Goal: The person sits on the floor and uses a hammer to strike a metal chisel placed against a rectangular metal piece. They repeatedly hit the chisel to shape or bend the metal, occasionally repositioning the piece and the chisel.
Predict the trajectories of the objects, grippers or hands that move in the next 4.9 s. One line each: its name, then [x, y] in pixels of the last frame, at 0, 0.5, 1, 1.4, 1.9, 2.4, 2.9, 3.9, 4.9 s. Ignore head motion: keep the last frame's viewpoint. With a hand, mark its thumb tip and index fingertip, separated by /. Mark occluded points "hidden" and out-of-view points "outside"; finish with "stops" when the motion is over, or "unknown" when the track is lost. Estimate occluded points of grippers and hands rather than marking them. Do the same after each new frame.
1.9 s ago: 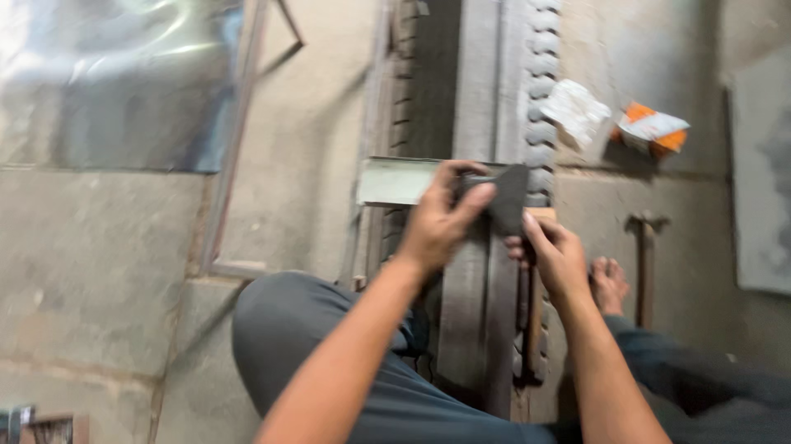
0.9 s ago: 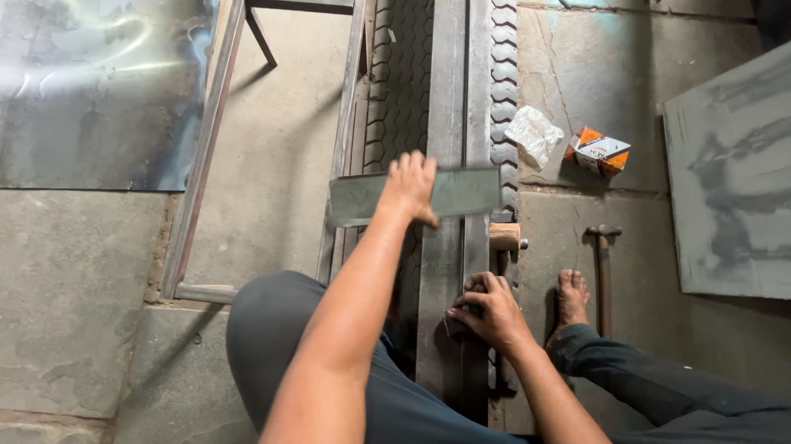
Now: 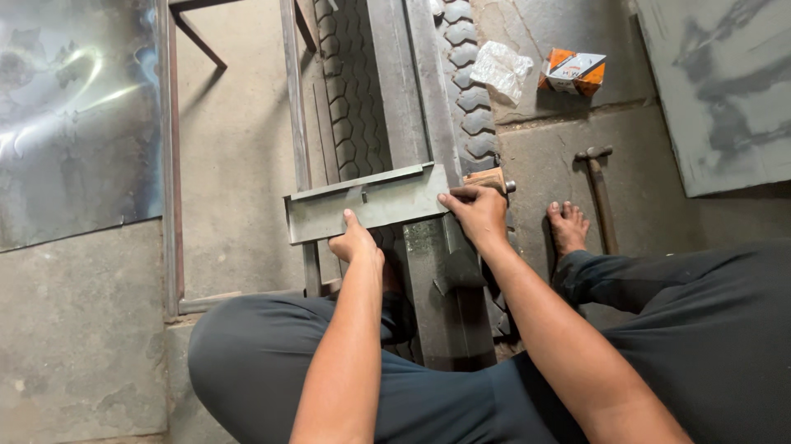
wide flat metal chisel: [457, 270] [457, 270] [460, 265] [454, 201] [418, 181] [428, 188] [430, 189] [426, 179] [425, 191]
small ball-peen hammer: [599, 195] [599, 195] [599, 195] [599, 195] [599, 195] [599, 195] [599, 195] [600, 197] [545, 138]
left hand: [350, 210]/[354, 227] [435, 242]/[401, 239] [458, 293]/[442, 272] [464, 230]/[439, 180] [423, 187]/[410, 163] [436, 205]/[428, 179] [442, 203]/[433, 177] [439, 202]/[427, 179] [443, 199]/[428, 171]
right hand: [446, 197]/[455, 191] [461, 186]/[471, 186] [467, 244]/[480, 252] [470, 183]/[460, 189] [454, 197]/[469, 182] [448, 202]/[460, 190] [452, 203]/[463, 191] [590, 233]/[619, 222] [538, 170]/[540, 181]

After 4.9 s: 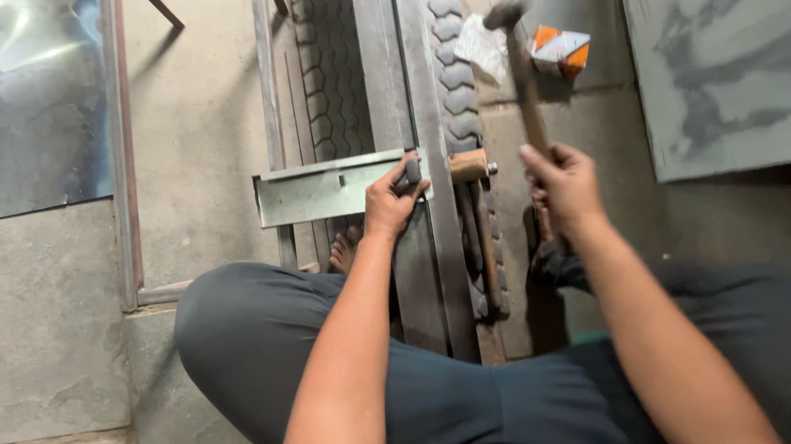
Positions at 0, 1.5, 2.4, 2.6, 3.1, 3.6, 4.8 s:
wide flat metal chisel: [413, 173] [410, 170] [409, 169] [411, 171] [409, 173] [410, 174] [396, 243]
small ball-peen hammer: [533, 117] [504, 167] stops
large long-handled hammer: [488, 253] [483, 227] [555, 135] [514, 181] [489, 207] [481, 195] [461, 145]
left hand: [427, 182]/[412, 153] [425, 181]/[414, 156] [427, 181]/[413, 153] [429, 181]/[414, 153] [429, 182]/[409, 151] [429, 181]/[410, 154] [372, 197]/[372, 213]
right hand: [526, 151]/[526, 162] [483, 247]/[498, 205] [546, 152]/[538, 148] [511, 201]/[511, 202] [492, 222]/[514, 242] [499, 209]/[492, 227] [433, 172]/[451, 163]

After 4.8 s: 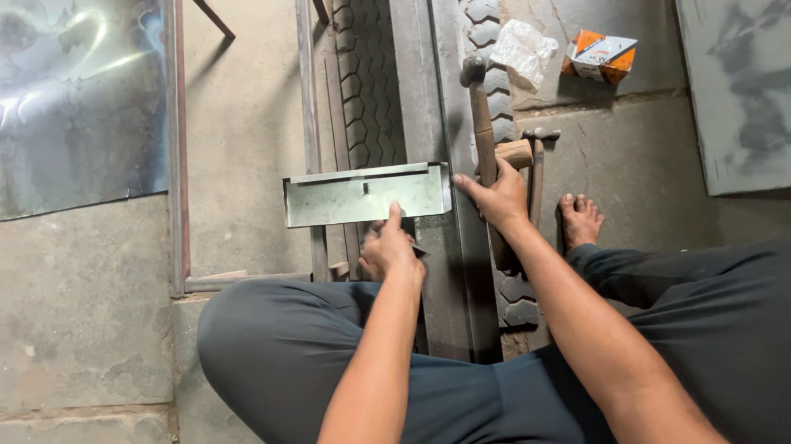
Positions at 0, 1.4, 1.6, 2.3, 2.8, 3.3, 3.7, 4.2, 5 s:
wide flat metal chisel: [414, 249] [415, 201] [425, 181] [439, 173] [437, 174] [434, 179] [433, 178] [431, 178] [423, 205]
large long-handled hammer: [486, 154] [489, 156] [487, 154] [488, 155] [487, 158] [499, 172] [499, 191] [524, 199] [511, 263]
left hand: [393, 202]/[393, 217] [400, 180]/[399, 192] [429, 191]/[411, 172] [445, 188]/[436, 163] [446, 188]/[438, 163] [447, 188]/[434, 162] [446, 189]/[435, 163] [445, 188]/[434, 163] [388, 185]/[398, 197]
right hand: [456, 180]/[476, 172] [457, 181]/[479, 169] [457, 182]/[480, 172] [455, 183]/[480, 168] [455, 182]/[478, 173] [478, 182]/[495, 182] [510, 209]/[528, 222] [522, 216]/[540, 206] [464, 177]/[467, 169]

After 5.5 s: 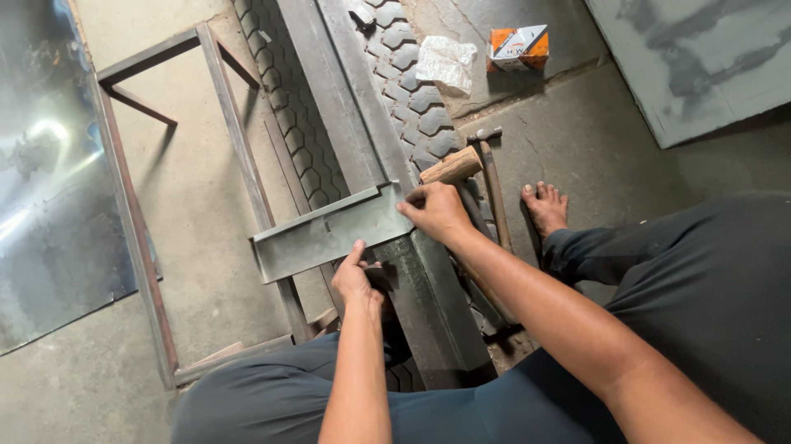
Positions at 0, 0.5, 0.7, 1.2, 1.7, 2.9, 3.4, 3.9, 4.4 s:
rectangular folded sheet metal piece: [332, 233] [349, 224] [350, 223] [348, 227] [346, 229] [350, 229] [353, 223] [351, 221] [339, 222]
wide flat metal chisel: [377, 274] [404, 204] [400, 194] [407, 190] [406, 186] [410, 188] [415, 188] [415, 186] [404, 187]
wooden mallet: [452, 170] [452, 170] [452, 170] [452, 170] [452, 170] [506, 158] [544, 150] [591, 147] [564, 124]
left hand: [358, 241]/[362, 254] [399, 203]/[383, 194] [406, 204]/[392, 185] [413, 197]/[388, 175] [416, 192]/[395, 183] [406, 191]/[393, 183] [408, 188]/[398, 178] [416, 185]/[404, 172] [405, 187]/[389, 175]
right hand: [400, 207]/[411, 200] [421, 188]/[428, 190] [425, 187]/[428, 191] [424, 187]/[426, 193] [430, 184]/[430, 193] [527, 203]/[509, 204] [553, 187]/[519, 184] [606, 199]/[593, 183] [577, 166]/[548, 176]

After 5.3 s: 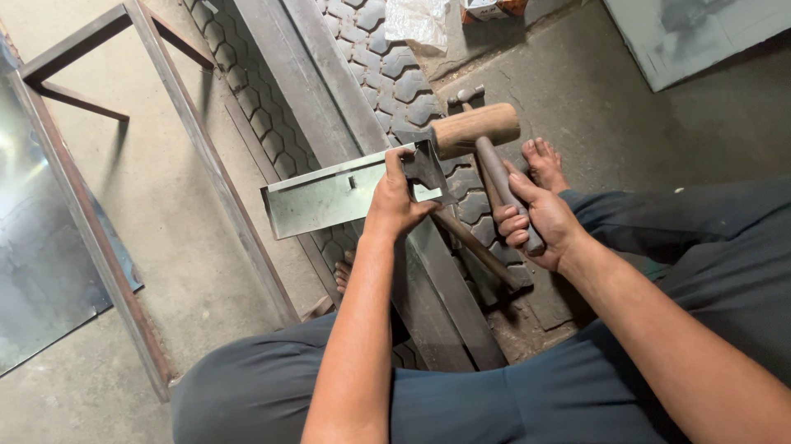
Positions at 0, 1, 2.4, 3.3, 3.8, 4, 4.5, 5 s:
rectangular folded sheet metal piece: [352, 191] [349, 192] [342, 189] [341, 191] [334, 193] [333, 185] stops
wide flat metal chisel: [423, 166] [419, 162] [415, 160] [413, 164] [407, 163] [410, 155] [408, 151] [415, 150]
wooden mallet: [476, 133] [634, 103] [530, 134] [503, 124] [513, 121] [554, 78] [537, 88] [485, 107]
left hand: [444, 207]/[410, 155] [444, 195]/[405, 154] [435, 190]/[402, 152] [435, 195]/[389, 128] [444, 195]/[374, 120] [443, 196]/[375, 120] [430, 187]/[382, 121] [439, 184]/[398, 136]
right hand: [517, 179]/[502, 167] [606, 179]/[563, 191] [543, 201]/[548, 172] [530, 188]/[506, 189] [544, 167]/[517, 161] [577, 130]/[536, 140] [560, 141]/[523, 146] [527, 163]/[520, 139]

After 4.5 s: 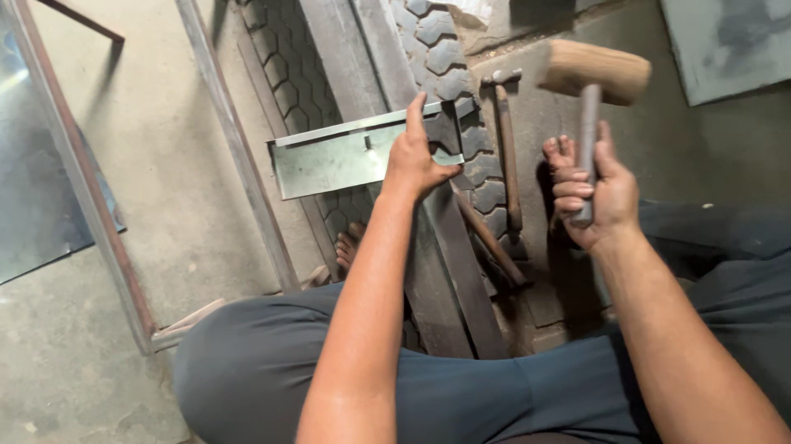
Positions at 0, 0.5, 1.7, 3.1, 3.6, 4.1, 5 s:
rectangular folded sheet metal piece: [366, 150] [373, 150] [363, 144] [372, 149] [354, 157] [309, 220] [309, 220]
wide flat metal chisel: [442, 130] [450, 129] [436, 129] [440, 118] [421, 133] [260, 215] [382, 180]
large long-handled hammer: [489, 241] [489, 241] [489, 241] [489, 241] [489, 241] [489, 241] [506, 225]
wooden mallet: [595, 76] [537, 91] [527, 133] [456, 32] [459, 39] stops
left hand: [459, 170]/[419, 95] [470, 168]/[435, 112] [456, 158]/[422, 113] [447, 124]/[417, 83] [431, 125]/[402, 107] [219, 227]/[233, 224] [389, 175]/[365, 171]
right hand: [605, 137]/[564, 138] [569, 155]/[561, 130] [541, 195]/[540, 174] [476, 109]/[470, 112] [454, 139]/[450, 135] [391, 195]/[408, 147] [486, 216]/[500, 202]

